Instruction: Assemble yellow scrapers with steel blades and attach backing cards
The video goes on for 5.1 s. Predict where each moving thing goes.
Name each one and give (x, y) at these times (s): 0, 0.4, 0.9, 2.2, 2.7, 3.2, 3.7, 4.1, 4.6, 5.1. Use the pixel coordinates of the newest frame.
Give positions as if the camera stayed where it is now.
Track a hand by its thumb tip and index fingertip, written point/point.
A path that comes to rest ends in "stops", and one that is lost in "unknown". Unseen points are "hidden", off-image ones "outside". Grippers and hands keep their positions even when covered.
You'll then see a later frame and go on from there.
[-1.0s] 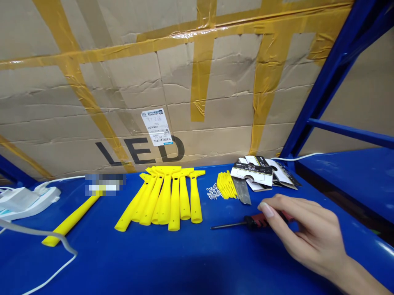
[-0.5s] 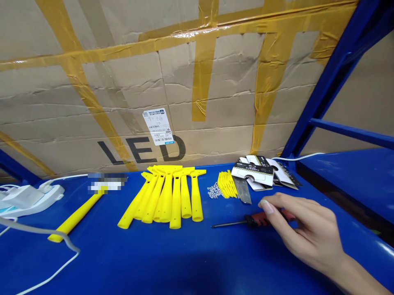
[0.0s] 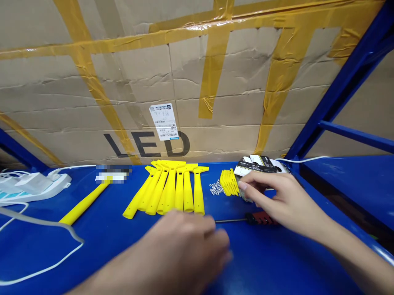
yellow scraper handle: (198, 191) (198, 191) (198, 185) (206, 180) (207, 177) (203, 173) (200, 173) (200, 174) (191, 174) (189, 175)
steel scraper blade: hidden hidden hidden hidden hidden hidden hidden (248, 186) (237, 175) (229, 173)
black and white backing cards: (262, 166) (262, 166) (262, 166) (263, 173) (271, 167) (267, 172) (272, 172) stops
right hand: (242, 184)/(245, 197) (219, 176)/(217, 173) (224, 167)/(225, 164) (254, 179)/(249, 165) (259, 162)/(265, 153) (252, 178)/(252, 176) (247, 189)/(245, 190) (251, 191)/(244, 186) (243, 175)/(230, 164) (225, 169)/(229, 170)

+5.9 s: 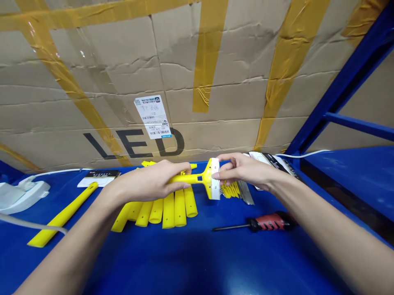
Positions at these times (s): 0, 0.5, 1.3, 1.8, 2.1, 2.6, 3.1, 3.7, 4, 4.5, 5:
yellow scraper handle: (179, 179) (182, 180) (182, 182) (185, 184) (185, 185) (185, 185) (184, 184) (180, 184) (179, 183) (178, 181) (179, 180)
steel scraper blade: (215, 179) (215, 181) (215, 182) (219, 185) (220, 185) (220, 186) (218, 186) (214, 184) (213, 184) (210, 181) (215, 179)
yellow clamp plate: hidden hidden hidden hidden hidden hidden (238, 178) (233, 161) (227, 159) (217, 173) (210, 177)
left hand: (189, 185)/(188, 179) (200, 186)/(198, 179) (200, 188)/(197, 180) (203, 191)/(200, 183) (204, 192)/(201, 182) (203, 192)/(200, 183) (202, 191)/(199, 183) (199, 189)/(197, 181) (196, 188)/(195, 182) (196, 185)/(192, 181) (196, 184)/(193, 180)
right hand: (210, 181)/(210, 170) (209, 176)/(207, 158) (237, 180)/(232, 171) (235, 179)/(232, 170) (235, 179)/(231, 170) (234, 183)/(230, 170) (238, 176)/(239, 172) (223, 165)/(224, 151) (222, 161)/(224, 159) (211, 173)/(222, 175) (204, 178)/(217, 179)

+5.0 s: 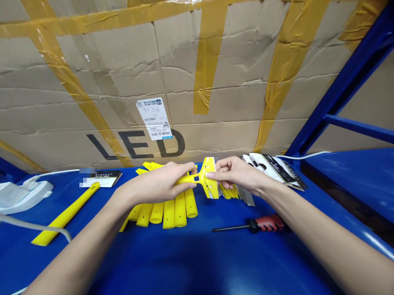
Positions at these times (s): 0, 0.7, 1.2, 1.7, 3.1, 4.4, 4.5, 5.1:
steel scraper blade: (215, 179) (215, 178) (212, 181) (215, 181) (204, 187) (206, 191) (206, 188) (203, 185)
yellow clamp plate: (210, 178) (209, 178) (205, 179) (207, 180) (197, 186) stops
left hand: (197, 185)/(194, 180) (204, 179)/(190, 183) (202, 183)/(187, 181) (204, 179)/(186, 182) (194, 183)/(180, 187) (197, 185)/(181, 187) (197, 185)/(181, 187) (196, 183)/(178, 185)
right hand: (204, 179)/(217, 179) (203, 181)/(212, 180) (205, 179)/(214, 183) (206, 178)/(214, 182) (225, 191)/(219, 194) (212, 185)/(209, 188) (213, 184)/(209, 187) (230, 192)/(228, 195)

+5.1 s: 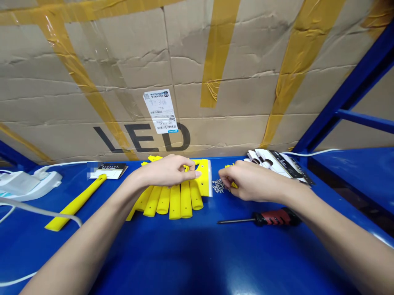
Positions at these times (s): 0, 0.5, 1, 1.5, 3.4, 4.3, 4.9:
yellow scraper handle: (185, 170) (186, 170) (187, 171) (189, 172) (198, 174) (177, 190) (173, 189)
steel scraper blade: (210, 178) (211, 179) (212, 180) (213, 182) (227, 176) (212, 153) (210, 158)
yellow clamp plate: (203, 178) (204, 178) (205, 179) (206, 182) (221, 174) hidden hidden
right hand: (236, 186)/(233, 189) (234, 188)/(231, 191) (229, 189)/(229, 191) (225, 181)/(230, 181) (218, 173)/(226, 174) (237, 180)/(236, 183) (235, 194)/(227, 196)

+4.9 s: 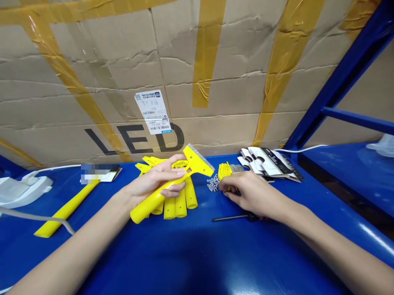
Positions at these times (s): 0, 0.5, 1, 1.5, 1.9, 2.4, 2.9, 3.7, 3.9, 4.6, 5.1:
yellow scraper handle: (166, 188) (165, 190) (167, 192) (173, 194) (173, 195) (174, 196) (168, 190) (165, 190) (166, 190) (172, 195) (177, 206)
steel scraper blade: (202, 157) (203, 157) (205, 159) (209, 161) (210, 161) (212, 165) (202, 157) (200, 158) (200, 158) (207, 165) (214, 167)
small silver screw: hidden hidden (224, 173) (212, 177) (213, 179) (215, 181) (205, 170) (203, 171) (203, 171) (209, 179) (218, 191)
small silver screw: hidden hidden hidden hidden hidden hidden hidden hidden hidden (218, 173) (207, 177)
left hand: (186, 174)/(188, 161) (184, 176)/(189, 161) (190, 175)/(190, 167) (194, 179)/(193, 170) (195, 180)/(194, 171) (197, 182)/(196, 172) (189, 172)/(188, 162) (187, 173)/(186, 165) (186, 175)/(186, 165) (194, 180)/(193, 171) (202, 192)/(202, 180)
right hand: (229, 191)/(221, 194) (232, 198)/(227, 202) (222, 178)/(228, 175) (213, 178)/(215, 174) (213, 182)/(216, 175) (213, 181)/(215, 158) (222, 175)/(222, 177) (223, 191)/(217, 193) (227, 193)/(222, 198) (218, 175)/(216, 175) (210, 178)/(209, 180)

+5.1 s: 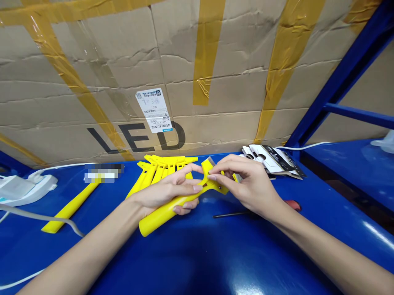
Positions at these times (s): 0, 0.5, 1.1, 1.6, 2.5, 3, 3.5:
yellow scraper handle: (179, 202) (182, 205) (179, 202) (172, 200) (161, 207) (168, 214) (178, 222)
steel scraper blade: (215, 165) (221, 169) (220, 171) (205, 161) (191, 163) (190, 162) (195, 168)
red and black screwdriver: (256, 212) (256, 212) (256, 212) (261, 213) (244, 185) (244, 178) (254, 177)
small silver screw: (219, 188) (224, 191) (221, 186) (209, 175) (195, 176) (194, 175) (200, 180)
small silver screw: (208, 175) (211, 175) (209, 170) (196, 163) (183, 167) (184, 167) (190, 172)
left hand: (203, 189)/(203, 177) (208, 194)/(207, 181) (205, 187)/(201, 175) (195, 177)/(192, 165) (183, 182)/(179, 172) (192, 180)/(182, 173) (201, 187)/(187, 179)
right hand: (211, 175)/(210, 177) (209, 177)/(214, 161) (221, 165)/(224, 160) (271, 216)/(265, 213) (252, 194)/(240, 180) (262, 172)/(259, 167) (272, 169)/(268, 160)

